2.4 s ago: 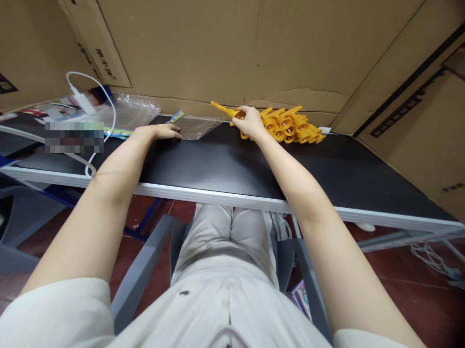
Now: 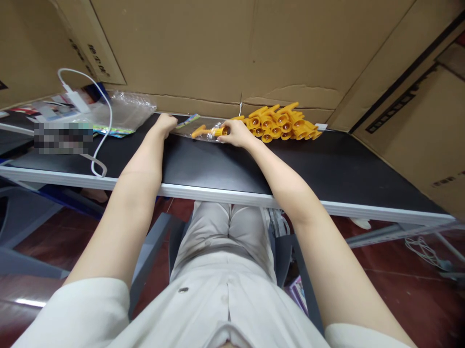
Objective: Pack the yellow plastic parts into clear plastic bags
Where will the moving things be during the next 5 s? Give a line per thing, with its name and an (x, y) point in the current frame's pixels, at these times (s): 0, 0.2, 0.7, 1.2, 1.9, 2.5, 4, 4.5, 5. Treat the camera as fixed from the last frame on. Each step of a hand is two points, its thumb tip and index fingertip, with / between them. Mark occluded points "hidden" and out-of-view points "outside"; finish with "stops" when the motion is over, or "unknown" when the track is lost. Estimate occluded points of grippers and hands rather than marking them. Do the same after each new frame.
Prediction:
clear plastic bag with printed header: (198, 129) (198, 129) (206, 130) (207, 130) (201, 127) (201, 127) (207, 133) stops
yellow plastic horn-shaped part: (209, 131) (209, 133) (202, 134) (204, 136) (187, 129) (187, 129) (200, 137) stops
yellow plastic horn-shaped part: hidden hidden hidden hidden (237, 121) (236, 113) (210, 129) (208, 128) (206, 127)
left hand: (180, 123)/(180, 123) (179, 127)/(184, 124) (187, 124)/(187, 124) (196, 135)/(199, 131) (181, 130)/(176, 123) (181, 131)/(178, 126) (188, 133)/(192, 131) unknown
right hand: (219, 141)/(219, 133) (218, 140)/(219, 135) (213, 143)/(211, 135) (212, 144)/(209, 135) (237, 131)/(241, 127) (241, 122)/(241, 116) (219, 137)/(222, 136) unknown

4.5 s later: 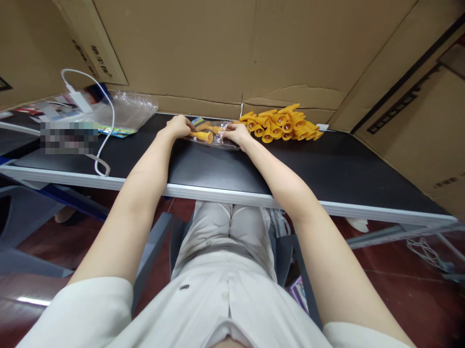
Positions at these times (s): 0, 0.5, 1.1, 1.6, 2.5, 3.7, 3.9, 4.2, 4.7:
yellow plastic horn-shaped part: (202, 136) (202, 136) (202, 135) (198, 134) (192, 132) stops
yellow plastic horn-shaped part: (209, 128) (207, 127) (207, 126) (203, 125) (197, 123) stops
yellow plastic horn-shaped part: hidden hidden hidden hidden (236, 130) (234, 131) (235, 127) (249, 109) (242, 121)

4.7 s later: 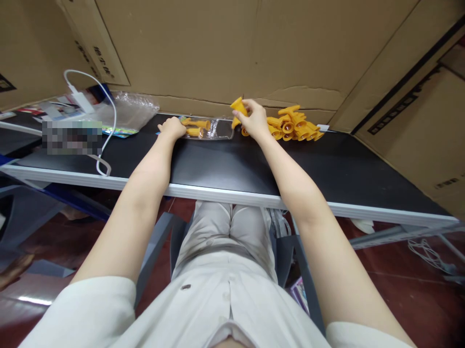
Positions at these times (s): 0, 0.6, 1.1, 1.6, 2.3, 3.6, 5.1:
yellow plastic horn-shaped part: (243, 121) (234, 135) (229, 131) (226, 130) (227, 129) (221, 132) (214, 128)
left hand: (185, 131)/(177, 125) (188, 133)/(181, 123) (188, 134)/(184, 126) (192, 132)/(192, 122) (194, 136)/(198, 129) (193, 131)/(195, 122) (191, 129)/(191, 117)

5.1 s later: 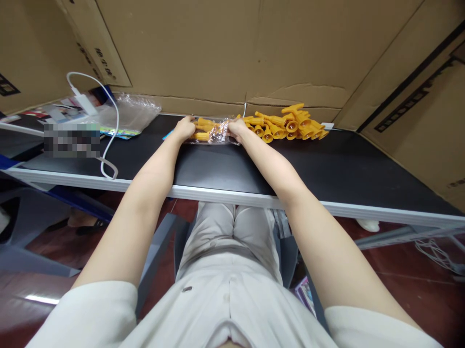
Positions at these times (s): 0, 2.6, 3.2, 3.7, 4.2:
yellow plastic horn-shaped part: hidden hidden (234, 136) (226, 130) (221, 139)

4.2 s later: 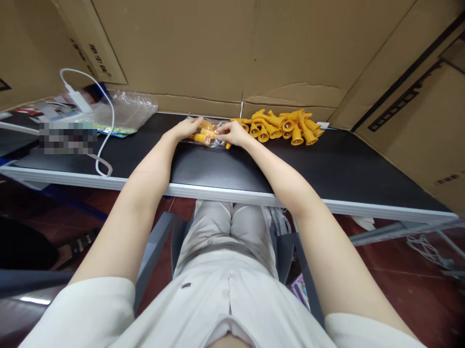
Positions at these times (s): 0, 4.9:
right hand: (216, 139)/(215, 135) (234, 136)/(236, 131)

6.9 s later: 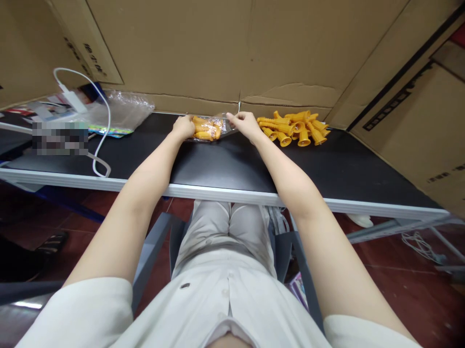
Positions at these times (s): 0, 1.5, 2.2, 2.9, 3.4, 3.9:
clear plastic bag with printed header: (209, 128) (212, 137) (216, 147) stops
right hand: (223, 116)/(230, 125) (241, 126)/(241, 122) (236, 129)/(237, 126) (238, 131)/(236, 125) (244, 134)/(239, 131) (227, 130)/(233, 128)

